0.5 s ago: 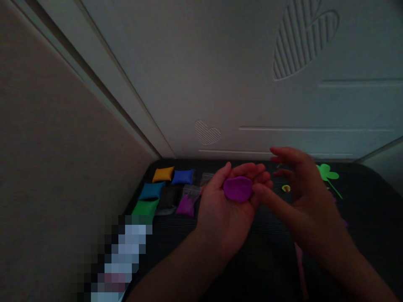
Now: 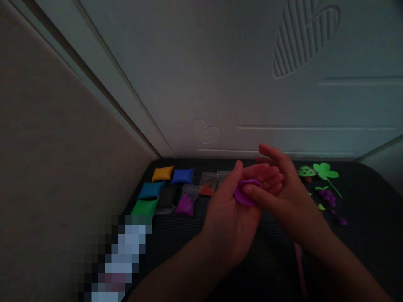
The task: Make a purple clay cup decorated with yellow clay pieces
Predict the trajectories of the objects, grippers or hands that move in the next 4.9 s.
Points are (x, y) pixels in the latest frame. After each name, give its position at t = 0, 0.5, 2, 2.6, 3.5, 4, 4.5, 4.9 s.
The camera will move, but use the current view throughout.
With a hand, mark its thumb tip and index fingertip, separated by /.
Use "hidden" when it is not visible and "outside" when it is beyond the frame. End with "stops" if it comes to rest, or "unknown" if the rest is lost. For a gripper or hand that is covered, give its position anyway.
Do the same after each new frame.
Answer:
purple clay disc: (246, 192) (270, 173) (263, 187) (269, 201) (270, 187) (269, 182) (266, 183) (265, 183)
left hand: (236, 161)/(264, 165) (270, 179)/(252, 151) (261, 185)/(263, 178) (264, 194)/(273, 186) (258, 185)/(259, 179) (255, 190)/(270, 180) (258, 192)/(266, 177) (260, 191)/(264, 178)
right hand: (246, 186)/(261, 148) (269, 176)/(267, 169) (267, 190)/(263, 180) (271, 198)/(270, 190) (272, 188)/(274, 174) (284, 182)/(279, 169) (277, 189)/(273, 175) (276, 188)/(272, 173)

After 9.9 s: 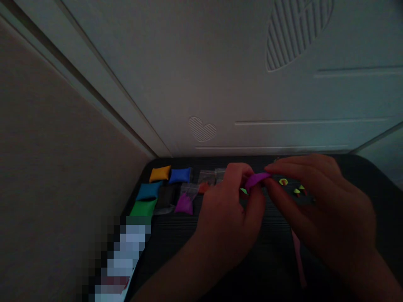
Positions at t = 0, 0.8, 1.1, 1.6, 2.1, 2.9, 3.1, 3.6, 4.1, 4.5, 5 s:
purple clay disc: (258, 180) (259, 178) (258, 178) (262, 179) (261, 178) (263, 178) (264, 182) (253, 194) (252, 233) stops
left hand: (255, 185)/(256, 180) (258, 183)/(263, 177) (261, 183)/(263, 174) (254, 180)/(252, 174) (251, 179)/(256, 172) (254, 179)/(256, 164) (253, 181)/(256, 173) (246, 188)/(249, 187) (247, 227)/(250, 229) (249, 229)/(249, 228) (248, 230)/(247, 224)
right hand: (269, 181)/(266, 172) (271, 183)/(267, 172) (272, 183)/(266, 174) (271, 182)/(266, 177) (264, 185)/(258, 176) (265, 184)/(262, 172) (269, 183)/(263, 174) (258, 188)/(255, 191) (257, 230)/(251, 227) stops

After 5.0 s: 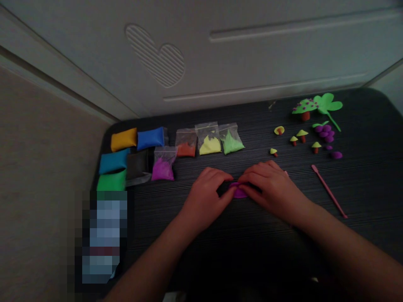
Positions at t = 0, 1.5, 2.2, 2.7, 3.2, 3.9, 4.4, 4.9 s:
purple clay disc: (238, 190) (241, 191) (240, 192) (237, 189) (234, 188) (233, 189) (240, 182) (242, 180)
left hand: (235, 188)/(234, 181) (237, 188)/(237, 188) (238, 189)/(237, 186) (238, 189)/(233, 189) (234, 187)/(230, 188) (230, 184)/(228, 185) (232, 179)/(235, 173) (236, 185)/(239, 171)
right hand: (243, 187)/(240, 184) (246, 188)/(241, 183) (245, 187)/(242, 184) (243, 187)/(239, 184) (239, 186)/(237, 183) (239, 185)/(236, 180) (244, 181)/(240, 175) (244, 179)/(243, 170)

